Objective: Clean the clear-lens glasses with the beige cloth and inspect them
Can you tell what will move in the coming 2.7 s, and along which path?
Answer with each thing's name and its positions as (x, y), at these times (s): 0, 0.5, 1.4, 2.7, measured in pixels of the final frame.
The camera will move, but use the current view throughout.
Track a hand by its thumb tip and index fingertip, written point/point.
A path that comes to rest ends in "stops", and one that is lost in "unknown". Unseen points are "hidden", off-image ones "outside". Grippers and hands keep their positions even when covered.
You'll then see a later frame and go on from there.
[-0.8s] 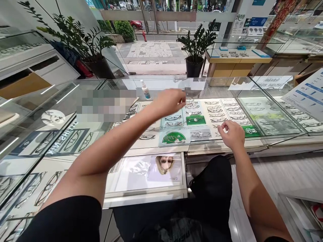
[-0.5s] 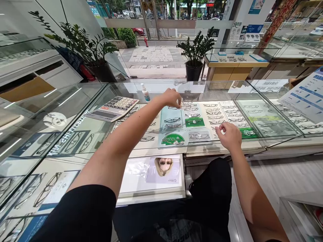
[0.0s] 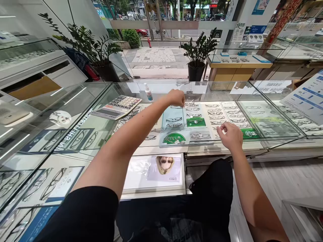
clear-lens glasses: (177, 106) (174, 168) (173, 112) (174, 110)
left hand: (181, 108)/(181, 108) (170, 164)/(170, 168) (170, 117)/(172, 117) (180, 111)/(174, 113)

